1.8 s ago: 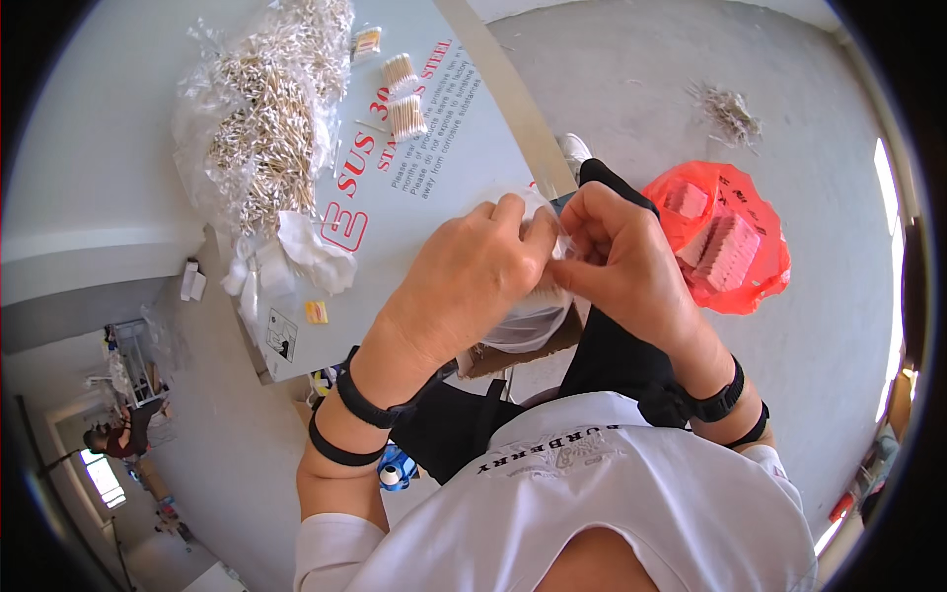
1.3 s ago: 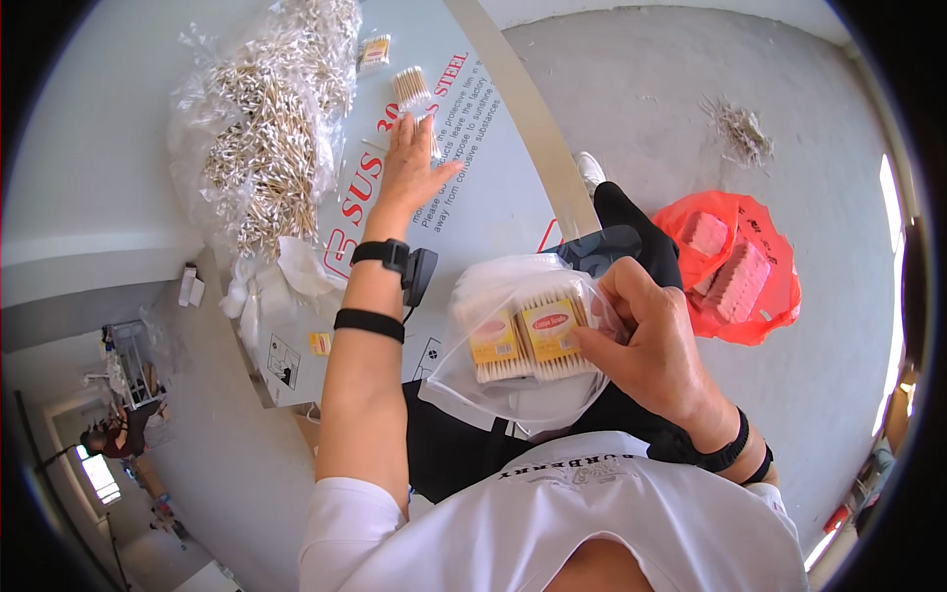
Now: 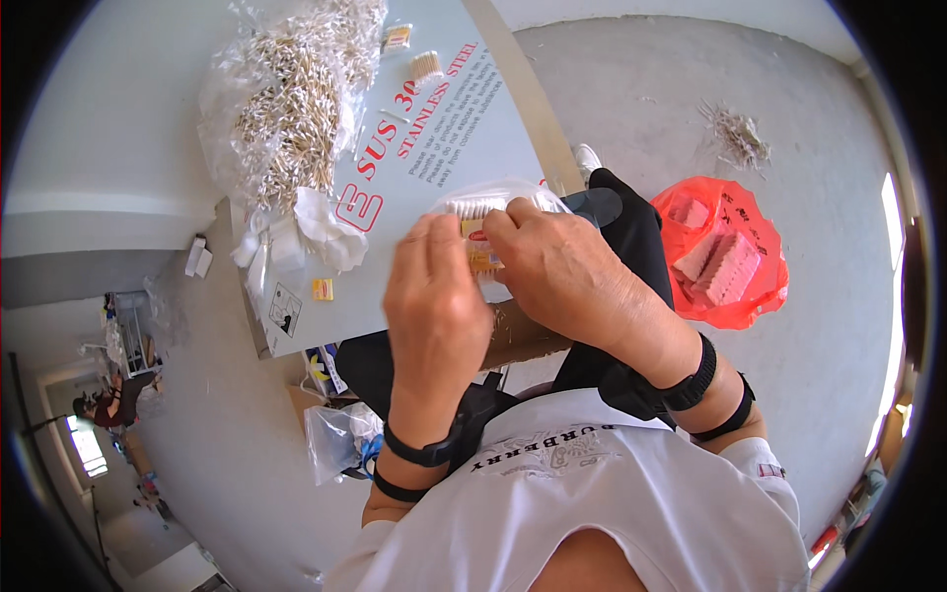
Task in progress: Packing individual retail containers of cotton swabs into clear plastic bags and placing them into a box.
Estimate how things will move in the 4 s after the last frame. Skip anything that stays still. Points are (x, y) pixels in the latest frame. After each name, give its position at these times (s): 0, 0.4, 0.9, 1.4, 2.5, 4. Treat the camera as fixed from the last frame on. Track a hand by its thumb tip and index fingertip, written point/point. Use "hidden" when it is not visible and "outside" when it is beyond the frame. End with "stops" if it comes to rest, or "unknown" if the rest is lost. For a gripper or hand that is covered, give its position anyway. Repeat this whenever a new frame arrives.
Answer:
clear plastic zip bag of swab packs: (500, 229) (510, 227) (496, 252) (497, 253) (498, 259) (503, 240)
yellow-label cotton swab pack: (478, 249) (459, 252) (460, 253) (470, 258) (473, 235) (478, 275)
yellow-label cotton swab pack: (426, 67) (426, 67) (426, 67) (426, 67) (413, 243) (533, 240)
yellow-label cotton swab pack: (397, 37) (397, 37) (397, 37) (397, 37) (397, 37) (432, 75)
left hand: (458, 251)/(444, 210) (435, 242)/(429, 237) (443, 243)/(436, 222) (420, 187)/(417, 177) (401, 239)/(396, 200) (459, 107)/(443, 73)
right hand: (511, 273)/(505, 242) (480, 277)/(468, 238) (477, 259)/(456, 228) (500, 271)/(485, 254) (577, 244)/(582, 230) (545, 279)/(578, 252)

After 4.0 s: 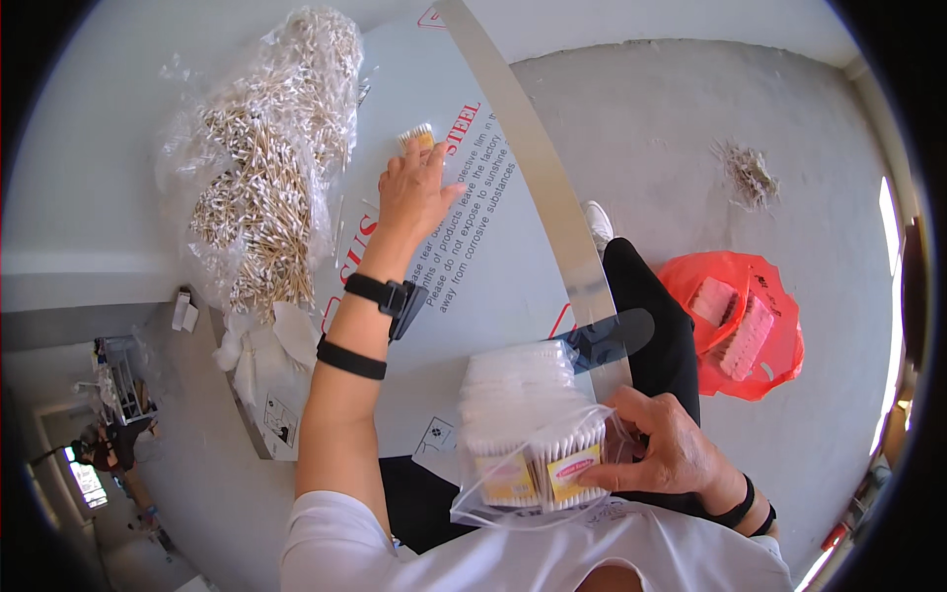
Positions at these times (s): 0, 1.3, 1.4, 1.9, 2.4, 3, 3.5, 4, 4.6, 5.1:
clear plastic zip bag of swab packs: (530, 432) (521, 447) (524, 455) (544, 463) (519, 448) (518, 458) (559, 456) (538, 461) (494, 456) (510, 453)
yellow-label cotton swab pack: (571, 466) (554, 494) (558, 492) (571, 509) hidden hidden hidden hidden hidden hidden
yellow-label cotton swab pack: (419, 141) (481, 475) (491, 490) (523, 506) (477, 494) (484, 456) hidden hidden (471, 482) (479, 479)
left hand: (456, 188)/(433, 141) (501, 475)/(501, 426) (505, 480)/(506, 444) (528, 488)/(530, 473) (446, 454)/(431, 444) (442, 473)/(432, 468) (561, 495)/(551, 491) (557, 462)/(555, 449) (497, 514)/(500, 510) (488, 491)/(491, 489)
right hand: (578, 490)/(613, 441) (570, 439)/(602, 433) (574, 431)/(606, 428) (591, 447)/(617, 425) (510, 482)/(498, 475) (506, 460)/(505, 433) (601, 448)/(639, 436) (583, 438)/(601, 455) (516, 462)/(507, 457) (541, 475)/(544, 453)

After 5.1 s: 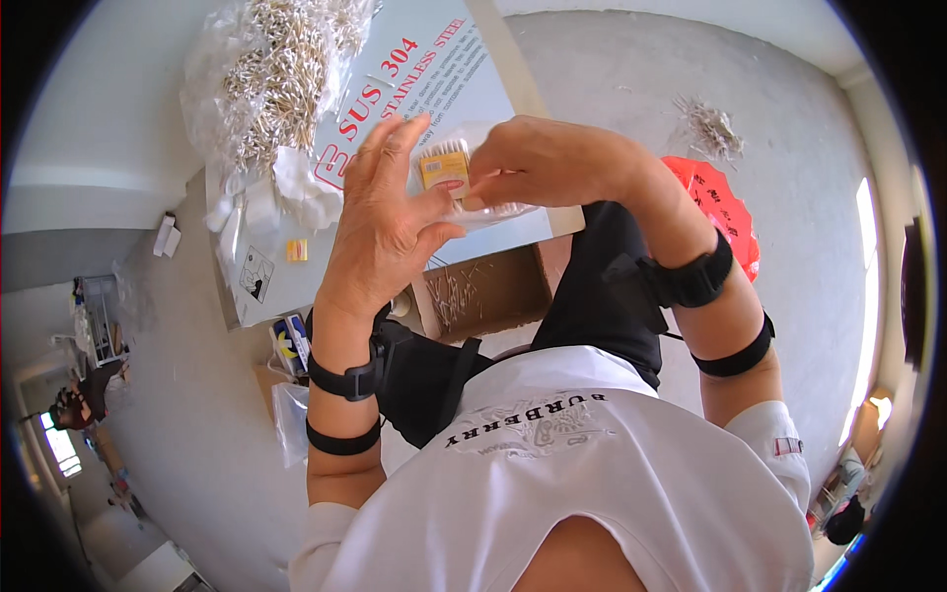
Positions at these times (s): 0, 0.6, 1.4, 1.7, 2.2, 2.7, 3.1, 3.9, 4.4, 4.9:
clear plastic zip bag of swab packs: (471, 175) (477, 174) (492, 173) (501, 172) (489, 165) (507, 180) (508, 178) (500, 175) (496, 179) (491, 182)
left hand: (450, 223)/(453, 197) (461, 211)/(444, 189) (489, 185)/(480, 172) (497, 184)/(489, 160) (414, 154)/(406, 167) (436, 210)/(434, 222) (435, 202)/(438, 214) (439, 193)/(435, 201) (439, 195)/(427, 191) (442, 192)/(431, 189)
right hand: (499, 214)/(501, 198) (524, 180)/(525, 171) (519, 161)/(525, 159) (519, 158)/(530, 159) (526, 80)/(526, 57) (451, 234)/(444, 175) (449, 221)/(446, 161) (554, 133)/(558, 126) (507, 138)/(521, 120) (497, 145)/(504, 123)

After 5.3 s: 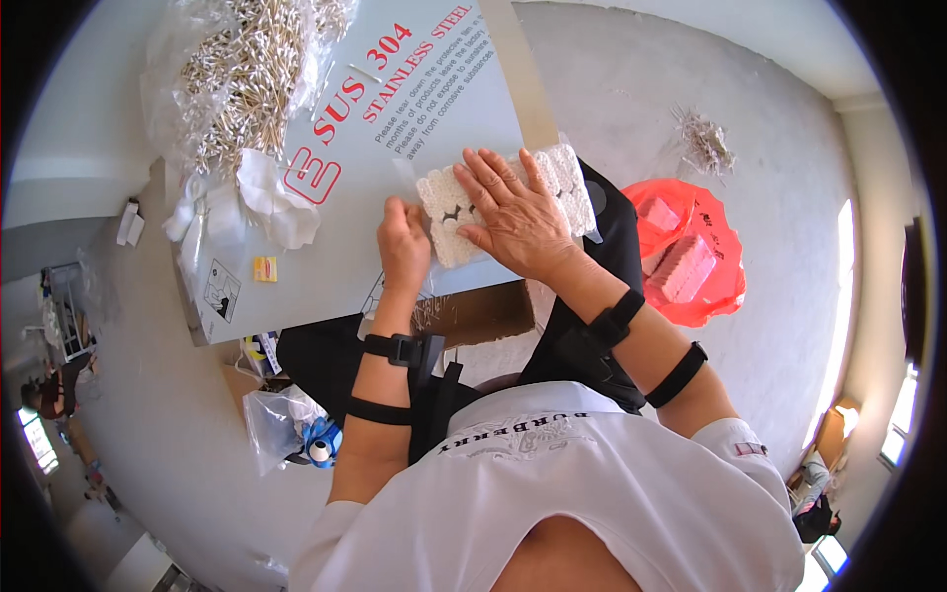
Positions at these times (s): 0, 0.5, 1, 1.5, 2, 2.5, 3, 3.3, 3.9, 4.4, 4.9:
clear plastic zip bag of swab packs: (500, 204) (521, 203) (526, 200) (504, 207) (496, 202) (500, 200) (498, 195) (483, 189) (535, 214) (520, 226) (515, 227)
left hand: (417, 209)/(410, 216) (424, 205)/(424, 219) (421, 201)/(419, 220) (419, 199)/(415, 217) (421, 192)/(415, 208) (422, 192)/(417, 211) (407, 184)/(408, 207) (447, 138)/(421, 149) (517, 229)/(501, 217) (459, 271)/(463, 224) (427, 234)/(412, 222)
right hand: (460, 228)/(462, 167) (420, 228)/(429, 159) (418, 234)/(431, 157) (464, 201)/(481, 129) (513, 166)/(530, 114) (483, 199)/(502, 137) (588, 175)/(562, 173) (573, 197)/(536, 186) (574, 207)/(562, 174) (590, 215)/(573, 190) (590, 198)/(596, 206)

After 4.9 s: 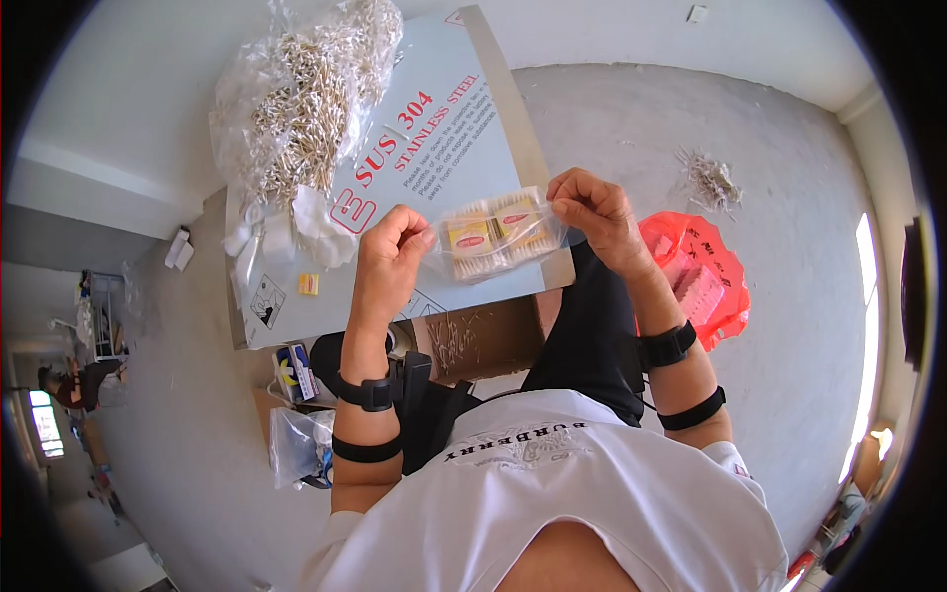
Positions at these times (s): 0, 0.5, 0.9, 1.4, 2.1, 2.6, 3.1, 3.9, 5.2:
clear plastic zip bag of swab packs: (497, 234) (510, 232) (508, 233) (522, 236) (522, 238) (517, 240) (508, 239) (494, 235) (478, 236)
yellow-label cotton swab pack: (469, 240) hidden hidden hidden hidden hidden (489, 241) (483, 237) (466, 236)
left hand: (432, 241)/(421, 232) (501, 274)/(493, 231) (497, 261)/(495, 244) (503, 243)/(504, 238) (505, 254)/(509, 246) (501, 254)/(496, 245) (467, 256)/(461, 249) (434, 251)/(425, 246) (412, 245)/(404, 249)
right hand: (554, 209)/(561, 215) (560, 209)/(567, 214) (538, 246)/(533, 225) (545, 242)/(540, 230) (539, 253)/(528, 224) (536, 251)/(543, 237) (540, 233)/(545, 223) (532, 222)/(548, 213) (517, 227)/(521, 211)

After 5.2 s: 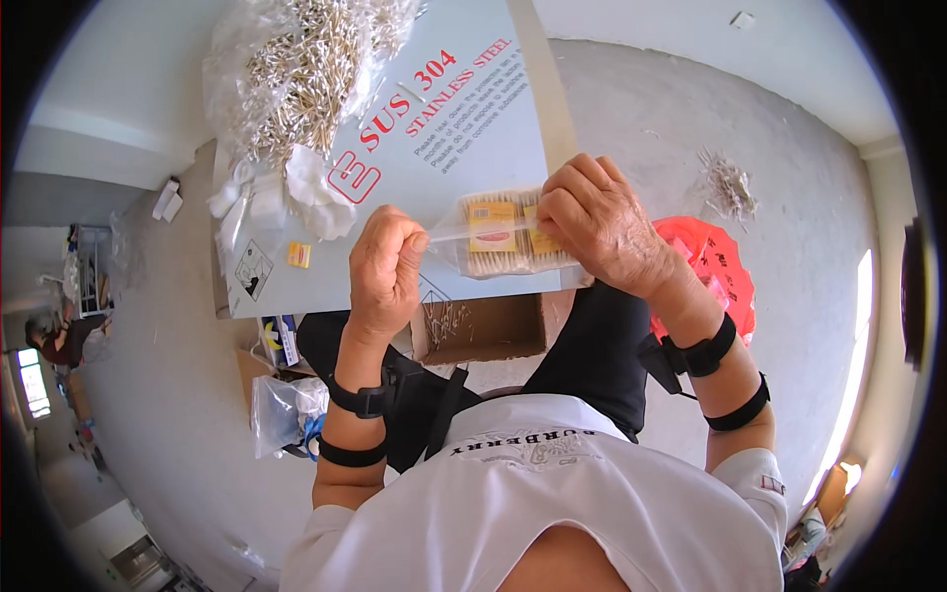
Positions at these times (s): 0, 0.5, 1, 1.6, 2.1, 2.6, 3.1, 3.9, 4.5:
clear plastic zip bag of swab packs: (506, 234) (524, 240) (524, 233) (500, 235) (514, 233) (501, 233) (498, 230) (496, 234) (501, 161)
left hand: (426, 234)/(416, 239) (505, 243)/(512, 222) (505, 237)/(513, 216) (434, 239)/(430, 236) (431, 232)/(428, 234) (429, 236)/(423, 235) (425, 235)/(413, 232) (458, 237)/(462, 232) (444, 125)/(430, 130)
right hand: (550, 228)/(560, 213) (548, 238)/(552, 222) (542, 229)/(552, 216) (516, 245)/(511, 216) (469, 246)/(465, 227) (496, 233)/(503, 222) (514, 227)/(524, 216) (521, 234)/(532, 223) (603, 218)/(610, 217)

